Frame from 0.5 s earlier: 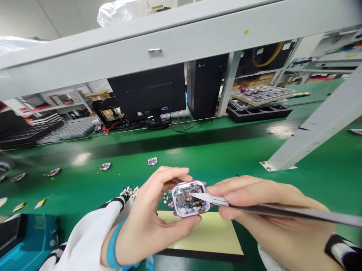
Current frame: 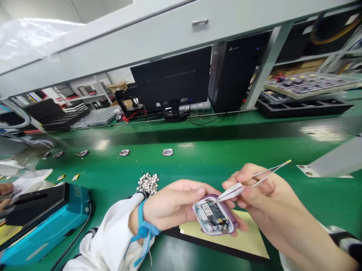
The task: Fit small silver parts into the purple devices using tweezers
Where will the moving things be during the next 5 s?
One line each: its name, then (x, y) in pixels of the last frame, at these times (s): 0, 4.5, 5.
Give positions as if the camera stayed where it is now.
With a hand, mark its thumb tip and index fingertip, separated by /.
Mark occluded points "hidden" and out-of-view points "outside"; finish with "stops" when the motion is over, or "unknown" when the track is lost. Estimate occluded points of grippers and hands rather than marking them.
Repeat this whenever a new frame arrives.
left hand: (208, 188)/(232, 207) (213, 249)/(201, 207) (211, 245)/(201, 212)

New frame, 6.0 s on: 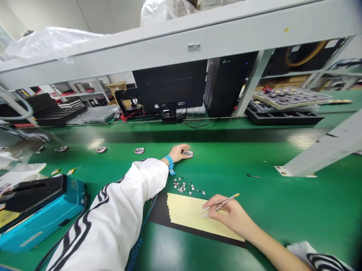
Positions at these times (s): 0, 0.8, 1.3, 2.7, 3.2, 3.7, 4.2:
metal tweezers: (221, 204) (218, 208) (236, 211) stops
small silver part: hidden hidden (156, 161) (178, 189) (175, 189) (175, 193) (175, 193)
left hand: (190, 158)/(190, 149) (153, 171)/(158, 168) (154, 164)/(158, 161) (176, 195)/(178, 188) (175, 192)/(177, 185) (175, 194)/(176, 187) (175, 195)/(176, 190)
right hand: (206, 213)/(207, 211) (227, 212)/(225, 216) (170, 219)/(172, 214) (180, 188)/(182, 180) (176, 191)/(178, 192) (175, 194)/(176, 195) (174, 194)/(181, 197)

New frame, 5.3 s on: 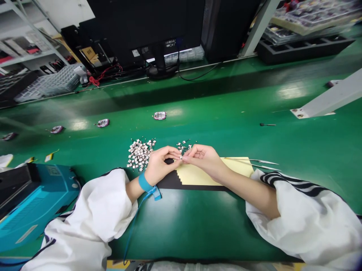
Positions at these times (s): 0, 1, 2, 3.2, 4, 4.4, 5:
small silver part: (181, 157) (182, 159) (202, 142) hidden hidden hidden hidden
small silver part: hidden hidden hidden (181, 152) (180, 155) (180, 157) (182, 159)
left hand: (182, 160)/(181, 154) (183, 162)/(181, 156) (157, 141)/(157, 139) (181, 155)/(184, 151) (180, 159)/(181, 149) (179, 160)/(180, 150) (181, 162)/(182, 152)
right hand: (183, 159)/(191, 159) (182, 157)/(183, 153) (200, 141)/(200, 144) (183, 184)/(184, 185) (182, 158)/(184, 160) (182, 160)/(183, 160) (182, 160)/(189, 161)

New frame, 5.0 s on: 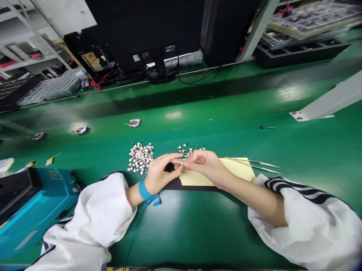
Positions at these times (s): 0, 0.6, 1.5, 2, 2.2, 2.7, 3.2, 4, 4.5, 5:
small silver part: (183, 163) (208, 144) hidden hidden hidden hidden hidden hidden hidden hidden
small silver part: hidden hidden (170, 146) (171, 146) (172, 147) (177, 155) (176, 156) (177, 157) (191, 148) hidden
left hand: (182, 166)/(182, 156) (150, 141)/(150, 137) (171, 145)/(169, 145) (173, 149)/(173, 146) (171, 150)/(174, 147) (177, 158)/(179, 152) (176, 159)/(178, 151) (178, 160)/(177, 152) (159, 146)/(162, 139) (150, 143)/(151, 144)
right hand: (183, 164)/(190, 165) (207, 146)/(208, 140) (179, 177)/(179, 177) (179, 164)/(180, 167) (178, 159)/(182, 160) (179, 159)/(181, 160) (177, 160)/(178, 160) (179, 158)/(187, 159) (191, 149)/(193, 142) (184, 155)/(183, 154)

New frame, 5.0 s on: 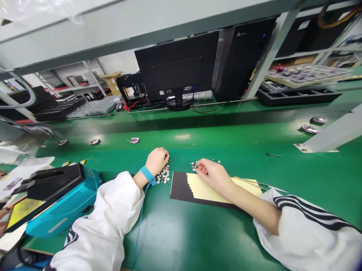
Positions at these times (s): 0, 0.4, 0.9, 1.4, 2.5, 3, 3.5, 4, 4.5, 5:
small silver part: hidden (173, 155) (183, 160) (186, 160) (186, 161) (189, 168) (190, 170) (190, 170) (191, 173) (197, 169)
left hand: (168, 156)/(169, 158) (173, 155)/(174, 155) (185, 161)/(180, 161) (187, 162)/(185, 160) (186, 164)/(189, 161) (188, 170)/(191, 162) (188, 173)/(190, 162) (188, 172)/(192, 162) (190, 174)/(193, 162) (188, 171)/(191, 160)
right hand: (198, 169)/(197, 169) (198, 170)/(194, 170) (189, 184)/(190, 185) (190, 181)/(190, 184) (190, 186)/(190, 184) (190, 188)/(191, 188) (192, 171)/(193, 173) (192, 172)/(192, 173) (191, 172)/(194, 175) (198, 170)/(200, 163)

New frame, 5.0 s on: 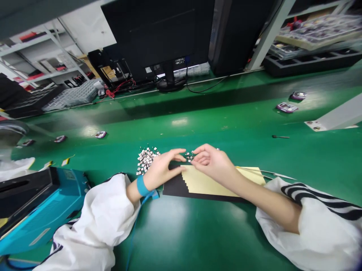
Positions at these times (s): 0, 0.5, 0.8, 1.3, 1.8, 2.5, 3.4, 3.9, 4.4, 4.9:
small silver part: hidden hidden (156, 147) (168, 145) (181, 161) (184, 166) stops
left hand: (182, 165)/(184, 152) (154, 150)/(161, 147) (155, 148)/(161, 141) (169, 147)/(169, 145) (184, 163)/(183, 155) (185, 168)/(186, 152) (186, 172)/(189, 157) (187, 171)/(190, 161) stops
right hand: (193, 162)/(196, 155) (195, 163)/(196, 162) (187, 178)/(186, 180) (186, 187)/(187, 183) (186, 181)/(187, 182) (184, 170)/(186, 169) (185, 171)/(191, 171) (186, 169)/(194, 169) stops

